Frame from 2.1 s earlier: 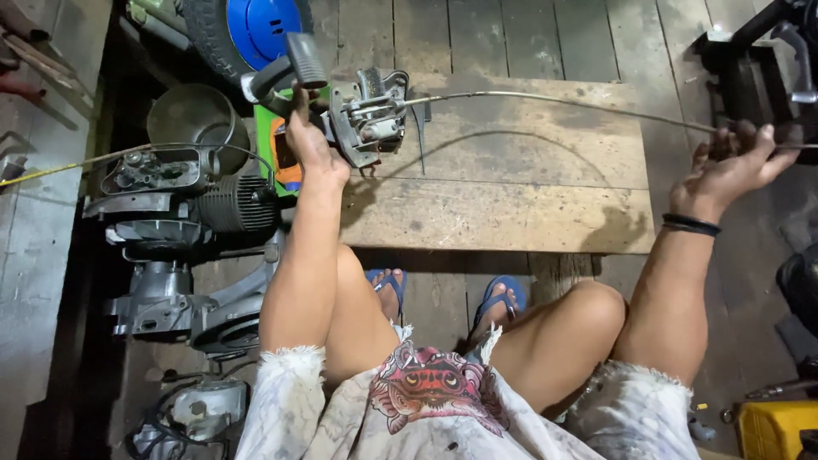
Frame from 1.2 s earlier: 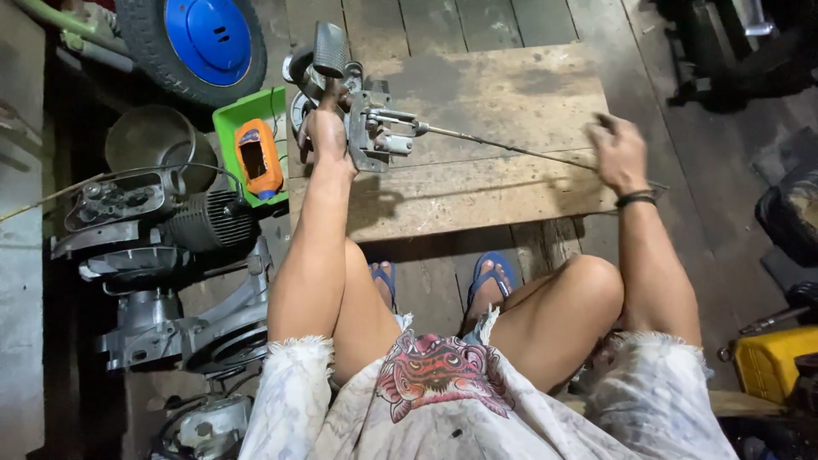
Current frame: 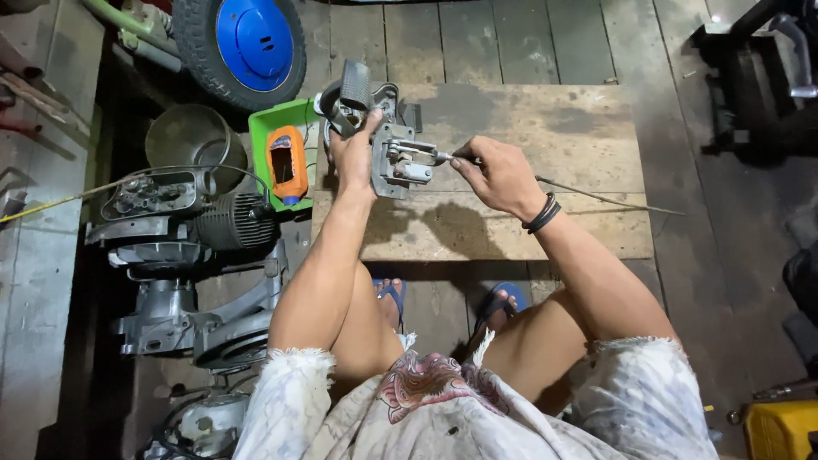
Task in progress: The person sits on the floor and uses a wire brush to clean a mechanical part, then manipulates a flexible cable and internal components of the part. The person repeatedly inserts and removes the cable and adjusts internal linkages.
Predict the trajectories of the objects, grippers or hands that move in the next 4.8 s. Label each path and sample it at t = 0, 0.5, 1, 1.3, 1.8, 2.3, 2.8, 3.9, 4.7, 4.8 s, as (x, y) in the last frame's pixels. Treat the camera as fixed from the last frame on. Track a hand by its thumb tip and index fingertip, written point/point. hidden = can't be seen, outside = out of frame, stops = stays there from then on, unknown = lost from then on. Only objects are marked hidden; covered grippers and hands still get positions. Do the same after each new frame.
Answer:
metal brake pedal assembly: (387, 152) (409, 173) (421, 183) (413, 191) (396, 184) (411, 175) (426, 177) (414, 176) stops
long flexible cable: (557, 185) (486, 183) (491, 198) (606, 236) (590, 227) (581, 211) (592, 209) (588, 208) (607, 220) (621, 221)
left hand: (386, 110)/(359, 116) (410, 134)/(383, 129) (421, 142)/(395, 134) (405, 149)/(385, 138) (389, 148)/(378, 140) (407, 137)/(386, 134) (429, 160)/(397, 138) (413, 157)/(385, 140) (413, 158)/(386, 139) (408, 158)/(379, 137)
right hand: (457, 162)/(458, 157) (483, 179)/(481, 187) (491, 199)/(485, 194) (483, 203)/(478, 199) (463, 196)/(457, 190) (475, 186)/(472, 177) (481, 189)/(482, 181) (483, 182)/(486, 179) (482, 188)/(486, 168) (496, 182)/(495, 172)

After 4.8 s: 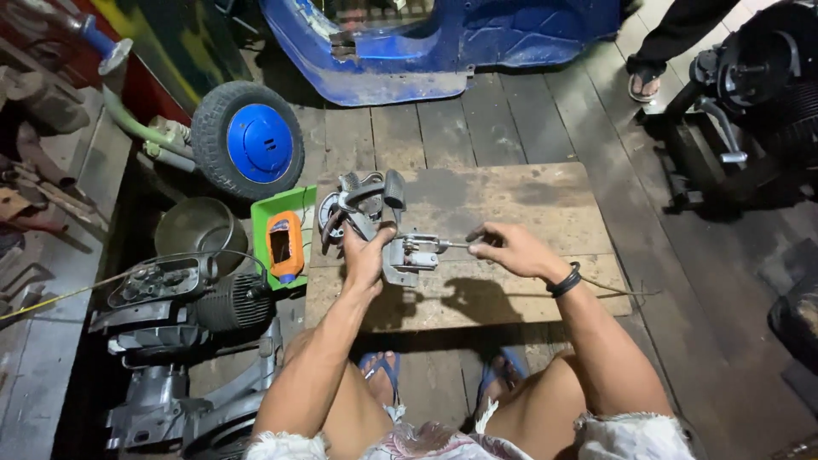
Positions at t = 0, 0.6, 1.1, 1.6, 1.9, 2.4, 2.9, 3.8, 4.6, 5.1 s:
metal brake pedal assembly: (396, 250) (384, 243) (390, 251) (412, 261) (410, 254) (400, 248) (372, 252) (375, 254) stops
long flexible cable: (585, 279) (578, 270) (584, 280) (611, 310) (475, 261) (462, 253) (435, 255) (556, 249) (545, 252) (545, 252)
left hand: (392, 233)/(366, 216) (380, 232)/(353, 219) (391, 229)/(366, 215) (412, 243)/(389, 227) (411, 236)/(387, 219) (401, 231)/(375, 213) (366, 233)/(342, 220) (374, 239)/(346, 225) (370, 239)/(342, 228) (361, 233)/(333, 232)
right hand: (472, 250)/(470, 241) (471, 240)/(468, 244) (474, 254)/(477, 260) (496, 276)/(495, 270) (491, 268)/(489, 264) (475, 263)/(475, 258) (448, 264)/(452, 258) (456, 253)/(460, 243) stops

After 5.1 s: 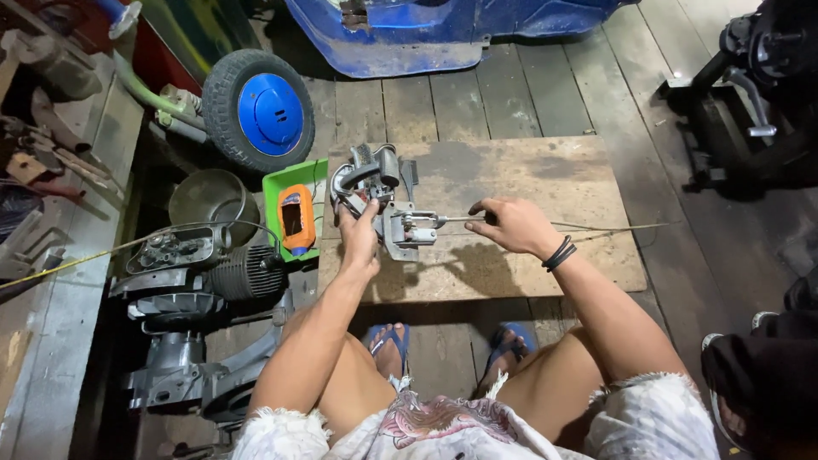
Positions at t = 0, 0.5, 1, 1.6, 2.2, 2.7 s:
metal brake pedal assembly: (394, 225) (405, 226) (413, 227) (416, 221) (418, 226) (422, 225)
left hand: (376, 204)/(347, 204) (386, 204)/(367, 202) (394, 205)/(380, 207) stops
right hand: (470, 227)/(473, 215) (439, 239)/(437, 208) (428, 257)/(432, 214) (433, 247)/(436, 205) (431, 251)/(434, 212) (437, 249)/(441, 207)

